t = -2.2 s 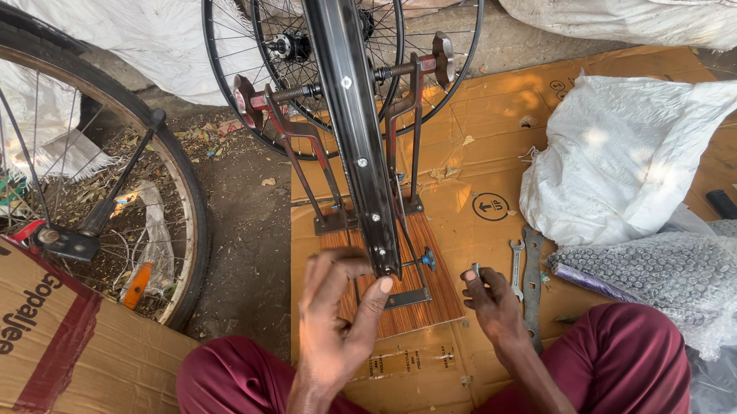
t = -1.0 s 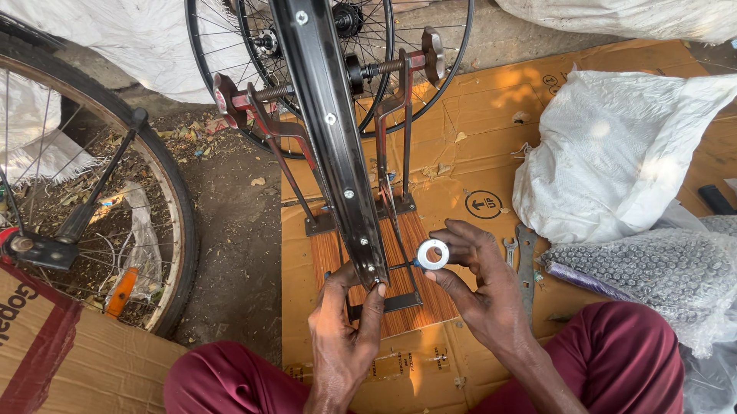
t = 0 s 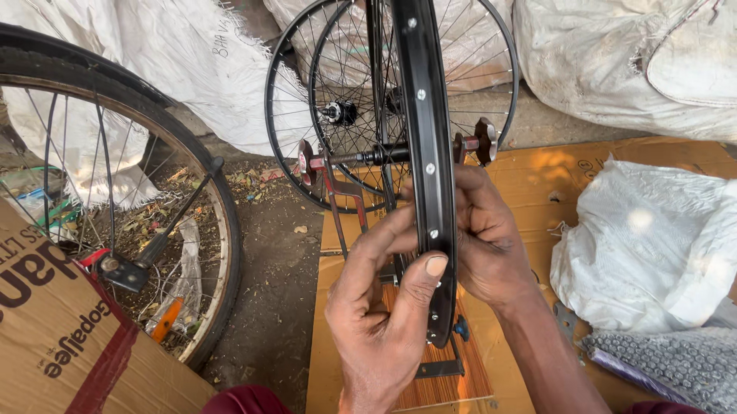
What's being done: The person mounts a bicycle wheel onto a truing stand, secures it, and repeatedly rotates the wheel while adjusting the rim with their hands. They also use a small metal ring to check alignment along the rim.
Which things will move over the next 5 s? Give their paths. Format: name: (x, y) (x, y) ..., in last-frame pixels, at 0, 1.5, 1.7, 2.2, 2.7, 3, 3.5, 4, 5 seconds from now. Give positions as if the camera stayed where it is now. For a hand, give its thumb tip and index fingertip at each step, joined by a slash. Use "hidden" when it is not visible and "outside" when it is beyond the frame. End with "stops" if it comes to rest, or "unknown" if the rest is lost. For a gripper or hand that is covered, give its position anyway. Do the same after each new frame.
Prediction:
small silver metal ring (spoke key): hidden (418, 157) (464, 126) (441, 138) (420, 149) (420, 155) (420, 165) (419, 157) (417, 138)
left hand: (436, 261)/(408, 214) (423, 107)/(449, 140) (394, 143)/(403, 132) (476, 250)/(421, 186) (440, 185)/(403, 118) (402, 138)/(441, 176) (387, 151)/(435, 146) (404, 241)/(401, 214) (442, 188)/(407, 124)
right hand: (432, 227)/(433, 180) (412, 177)/(431, 155) (441, 165)/(457, 145) (453, 203)/(436, 198) (413, 162)/(442, 135) (438, 191)/(438, 138) (410, 187)/(442, 153) (425, 185)/(410, 135) (447, 109)/(409, 101)

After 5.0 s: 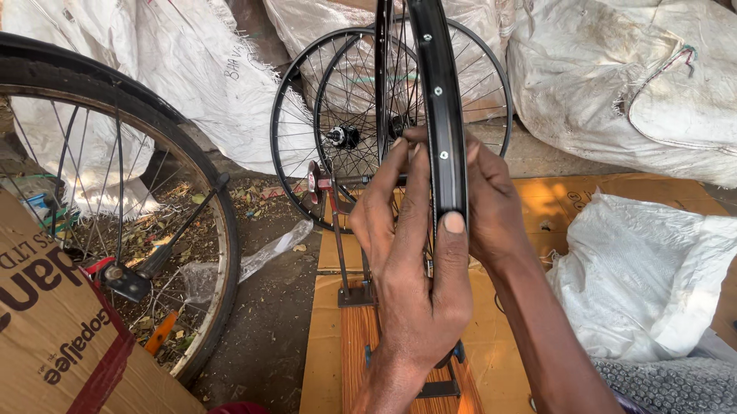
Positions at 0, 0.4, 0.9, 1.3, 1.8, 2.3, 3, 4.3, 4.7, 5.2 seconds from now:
small silver metal ring (spoke key): (424, 168) (423, 160) (425, 168) (426, 174) (418, 184) (420, 150) hidden (423, 190) (424, 222) (423, 203)
left hand: (448, 216)/(417, 157) (429, 214)/(402, 161) (420, 135)/(456, 171) (395, 163)/(436, 165) (375, 199)/(398, 182) (442, 282)/(426, 250) (444, 216)/(413, 160) (398, 179)/(438, 188) (444, 319)/(427, 290) (447, 230)/(428, 213)
right hand: (452, 143)/(417, 134) (410, 171)/(447, 155) (429, 202)/(446, 140) (414, 195)/(457, 175) (417, 204)/(420, 162) (426, 173)/(446, 164) (440, 182)/(426, 151) (437, 220)/(447, 203) (457, 222)/(455, 199) (450, 207)/(443, 179)

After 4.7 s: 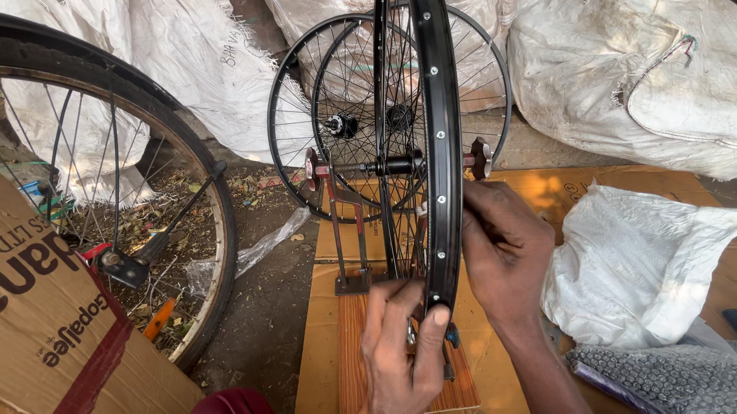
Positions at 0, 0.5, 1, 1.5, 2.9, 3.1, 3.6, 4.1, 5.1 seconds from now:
small silver metal ring (spoke key): (423, 209) (421, 190) (419, 172) (425, 178) (469, 176) (455, 178) (423, 182) (418, 181) (420, 197)
left hand: (441, 305)/(424, 277) (445, 216)/(426, 199) (444, 202)/(411, 171) (446, 193)/(389, 156) (440, 260)/(421, 220) (439, 221)/(409, 169) (439, 197)/(417, 144) (405, 184)/(410, 153) (435, 297)/(416, 261)
right hand: (456, 209)/(454, 186) (449, 194)/(441, 165) (430, 168)/(420, 157) (423, 187)/(421, 155) (462, 187)/(464, 163) (455, 192)/(449, 165) (454, 165)/(430, 164) (445, 192)/(450, 167) (439, 192)/(443, 171)

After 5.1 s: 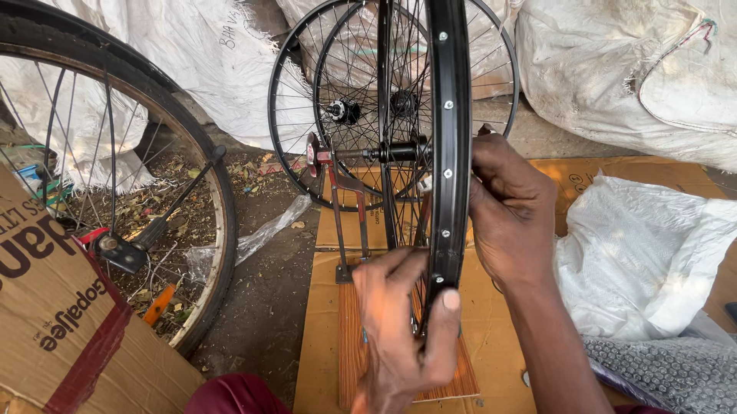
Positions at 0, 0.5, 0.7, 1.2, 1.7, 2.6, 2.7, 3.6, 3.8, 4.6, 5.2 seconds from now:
black spoked bicycle wheel: (436, 152) (435, 149) (437, 152) (437, 148) (437, 152) (411, 175) (412, 177) (418, 177) (423, 179) (417, 178) (412, 178)
small silver metal ring (spoke key): (425, 183) (422, 145) hidden hidden hidden (463, 359) (459, 366) (452, 378) stops
left hand: (438, 286)/(420, 249) (446, 208)/(423, 158) (447, 207)/(424, 158) (445, 195)/(419, 140) (446, 195)/(421, 147) (376, 307)/(388, 290) (383, 316)/(390, 290) (355, 297)/(395, 308) (386, 330)/(389, 303) (423, 336)/(410, 336) (418, 332)/(416, 323)
right hand: (445, 179)/(450, 157) (441, 177)/(442, 160) (445, 157)/(431, 159) (432, 179)/(461, 185) (439, 201)/(460, 187) (458, 377)/(468, 370) (453, 383)/(463, 376) (448, 395)/(458, 389) stops

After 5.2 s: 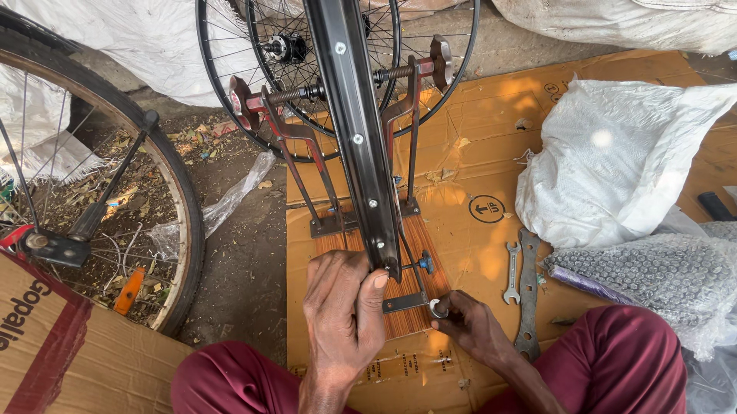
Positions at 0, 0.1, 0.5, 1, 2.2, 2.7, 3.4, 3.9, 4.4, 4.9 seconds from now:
black spoked bicycle wheel: (351, 108) (349, 106) (352, 108) (351, 109) (354, 67) (351, 60) (362, 64) stops
small silver metal ring (spoke key): (438, 308) (438, 307) (442, 300) (454, 278) hidden (335, 61) hidden hidden hidden (346, 71)
left hand: (382, 273)/(380, 265) (382, 277)/(378, 274) (382, 291)/(377, 279) (394, 300)/(377, 270) (361, 104)/(319, 45) (287, 87)/(328, 44) (312, 76)/(329, 70) (411, 170)/(329, 83) (410, 127)/(331, 9) (307, 86)/(374, 86)
right hand: (435, 323)/(447, 317) (437, 322)/(448, 316) (439, 312)/(448, 306) (452, 296)/(458, 284) (380, 65)/(353, 49) (331, 66)/(366, 43) (373, 105)/(388, 83) (393, 139)/(388, 100) (382, 99)/(361, 66) (348, 90)/(366, 61)

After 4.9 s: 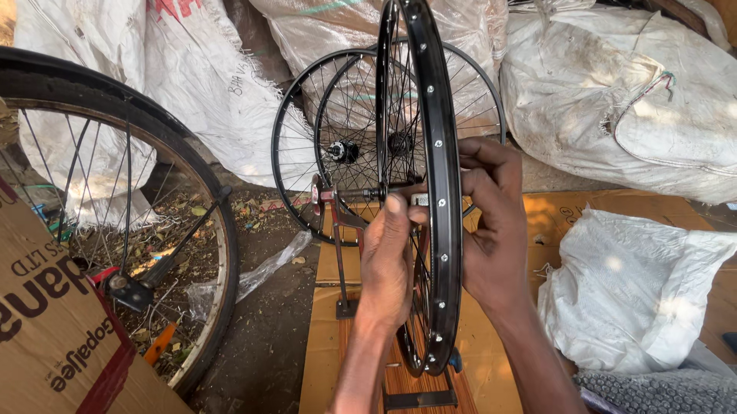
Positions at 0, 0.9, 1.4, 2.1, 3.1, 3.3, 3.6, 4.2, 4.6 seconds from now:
small silver metal ring (spoke key): (420, 199) (421, 195) (422, 193) hidden hidden hidden (421, 201) (422, 225) hidden
left hand: (390, 204)/(432, 207) (457, 314)/(415, 259) (458, 247)/(388, 170) (422, 170)/(438, 214) (469, 251)/(416, 174) (470, 254)/(422, 181) (389, 209)/(423, 213) (402, 202)/(415, 213) (458, 304)/(411, 247)
right hand: (419, 212)/(437, 195) (435, 258)/(422, 232) (422, 211)/(420, 170) (420, 232)/(436, 216) (434, 208)/(416, 179) (432, 218)/(433, 186) (416, 220)/(443, 211) (425, 248)/(435, 227) (447, 271)/(455, 226)

